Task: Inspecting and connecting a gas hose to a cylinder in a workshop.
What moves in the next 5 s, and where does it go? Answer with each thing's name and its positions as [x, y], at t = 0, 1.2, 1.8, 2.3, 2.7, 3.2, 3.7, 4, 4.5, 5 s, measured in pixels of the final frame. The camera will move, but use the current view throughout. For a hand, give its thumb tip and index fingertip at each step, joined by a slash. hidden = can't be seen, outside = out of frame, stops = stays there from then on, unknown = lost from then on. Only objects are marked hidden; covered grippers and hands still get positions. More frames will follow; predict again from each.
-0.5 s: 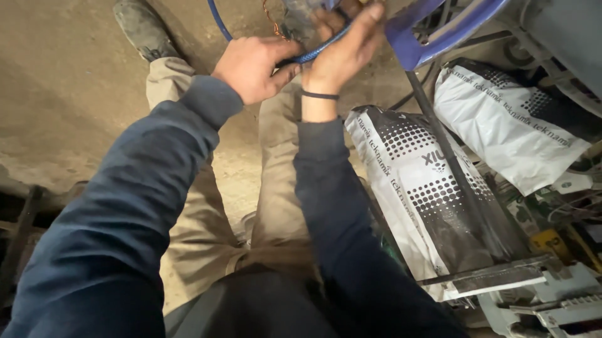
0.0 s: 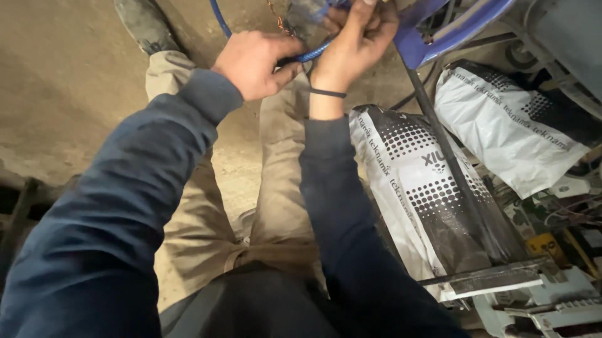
blue gas hose: [301, 58] [296, 59] [290, 72] [277, 76] [269, 63] [262, 56] [231, 38] [227, 44] [234, 48] [234, 48]
small metal fitting: hidden hidden hidden hidden hidden [283, 116] [247, 94] [224, 103] [216, 108] [247, 74]
left hand: [294, 70]/[299, 53] [294, 70]/[299, 54] [286, 83]/[293, 69] [274, 85]/[282, 70] [258, 76]/[265, 56] [272, 124]/[283, 102] [247, 110]/[241, 87] [225, 117]/[217, 89] [211, 123]/[196, 98] [239, 77]/[238, 50]
right hand: [373, 3]/outside outside [371, 11]/[351, 10] [324, 59]/[326, 31] [281, 99]/[290, 77] [266, 124]/[275, 93] [239, 102]/[238, 95] [223, 94]/[229, 74] [236, 124]/[231, 87] [267, 76]/[267, 60]

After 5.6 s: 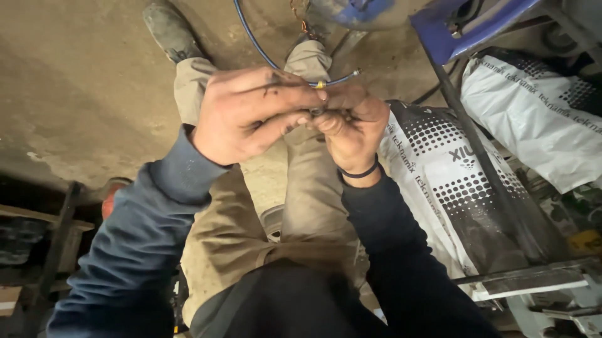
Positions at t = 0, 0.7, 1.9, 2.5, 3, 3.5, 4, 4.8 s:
small metal fitting: [317, 111] [308, 125] hidden hidden hidden hidden hidden hidden
twisted copper tube: [302, 21] [302, 21] [306, 30] [307, 34] [315, 29] [313, 28] hidden hidden
left hand: [306, 115]/[314, 92] [302, 132]/[306, 113] [296, 14]/[299, 20] [301, 23]/[307, 5] [295, 16]/[314, 24] [305, 17]/[308, 8] [302, 9]/[309, 15] [292, 12]/[295, 1]
right hand: [321, 121]/[324, 102] [311, 143]/[317, 123] [329, 45]/[314, 29] [320, 49]/[316, 33] [309, 37]/[333, 12] [326, 38]/[331, 16] outside/[307, 5] outside/[322, 2]

